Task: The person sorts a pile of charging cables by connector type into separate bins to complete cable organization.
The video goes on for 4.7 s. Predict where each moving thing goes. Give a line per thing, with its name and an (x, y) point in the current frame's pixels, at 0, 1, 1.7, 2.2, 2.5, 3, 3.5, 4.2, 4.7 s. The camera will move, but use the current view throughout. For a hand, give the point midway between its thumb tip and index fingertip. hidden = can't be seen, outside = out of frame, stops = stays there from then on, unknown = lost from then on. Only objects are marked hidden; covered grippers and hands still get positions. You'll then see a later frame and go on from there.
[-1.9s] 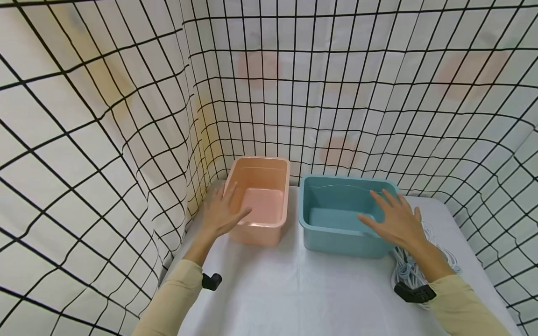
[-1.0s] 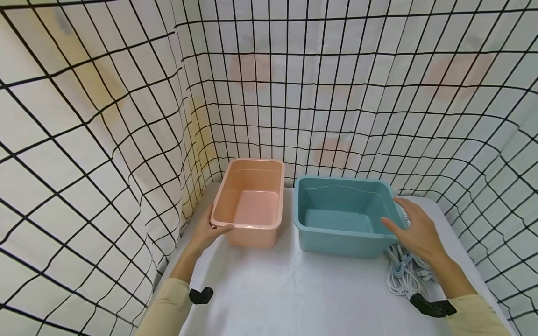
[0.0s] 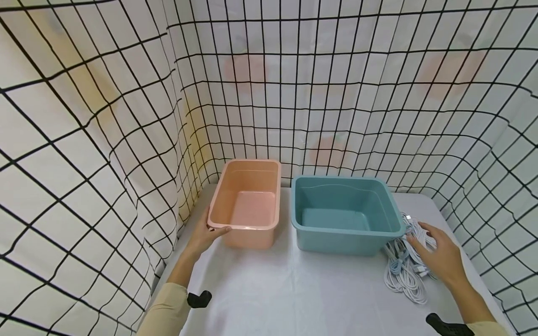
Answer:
small light-blue coiled cable: (397, 266) (397, 266) (402, 264) (409, 262) (414, 257) (419, 251) (430, 247) (430, 224) (414, 210)
right hand: (417, 229) (412, 258) (403, 262) (412, 261) (421, 260) (428, 255) (442, 249) (445, 227) (428, 211)

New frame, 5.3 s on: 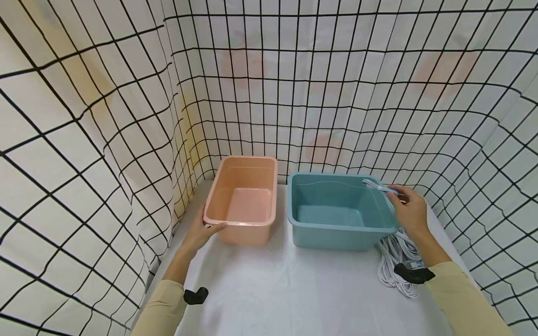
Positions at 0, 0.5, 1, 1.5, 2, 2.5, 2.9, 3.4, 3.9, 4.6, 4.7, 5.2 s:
small light-blue coiled cable: (380, 188) (355, 174) (331, 168) (309, 167) (291, 168) (274, 169) (269, 170) (257, 165) (252, 200) stops
right hand: (391, 189) (366, 175) (340, 168) (317, 167) (300, 167) (282, 165) (276, 167) (264, 160) (270, 166) (277, 166) (278, 165) (287, 165)

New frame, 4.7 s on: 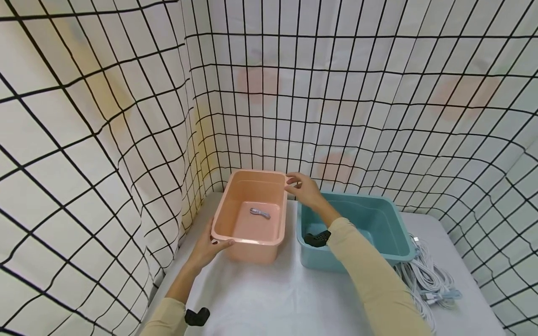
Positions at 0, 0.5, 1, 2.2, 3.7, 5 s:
right hand: (289, 181) (298, 181) (307, 184) (335, 199) (385, 213) (440, 240)

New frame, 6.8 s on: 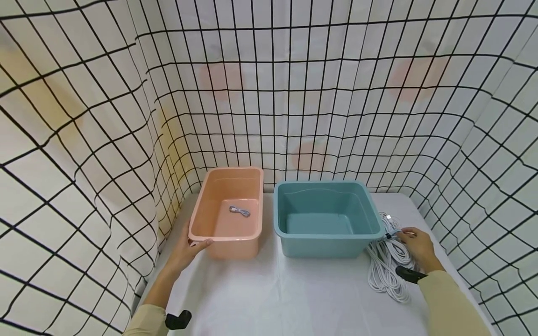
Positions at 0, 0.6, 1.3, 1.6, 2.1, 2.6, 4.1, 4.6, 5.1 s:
light-blue coiled cable with black strap: (389, 236) (394, 234) (401, 227) (403, 217) (396, 201) (374, 188) (303, 174) (283, 176) (271, 174)
right hand: (403, 231) (409, 231) (417, 222) (418, 212) (411, 197) (389, 181) (315, 167) (295, 168) (281, 166)

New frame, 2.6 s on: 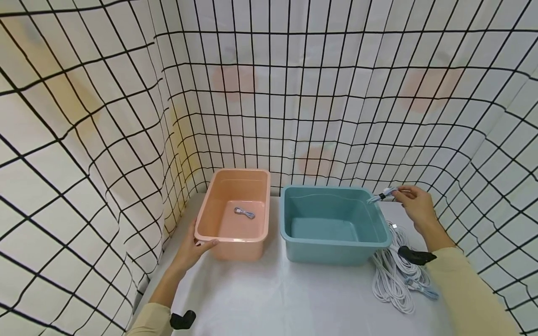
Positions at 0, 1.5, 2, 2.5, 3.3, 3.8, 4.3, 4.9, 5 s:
light-blue coiled cable with black strap: (382, 196) (312, 178) (292, 179) (279, 177) (256, 174) (253, 203) stops
right hand: (397, 190) (324, 172) (304, 172) (290, 170) (269, 168) (270, 169) (270, 172) (280, 172) (281, 171)

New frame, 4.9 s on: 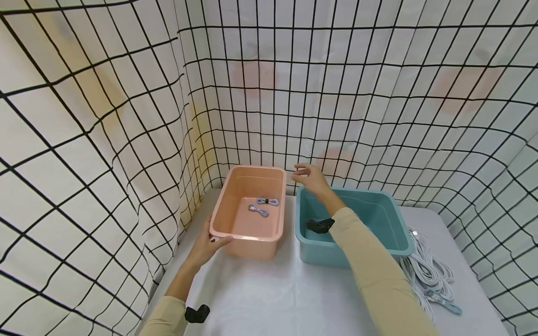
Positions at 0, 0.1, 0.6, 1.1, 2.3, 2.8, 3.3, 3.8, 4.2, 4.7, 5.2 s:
right hand: (296, 171) (298, 171) (309, 171) (322, 172) (374, 185) (393, 192) (412, 202) (435, 221) (438, 238) (447, 263) (444, 293)

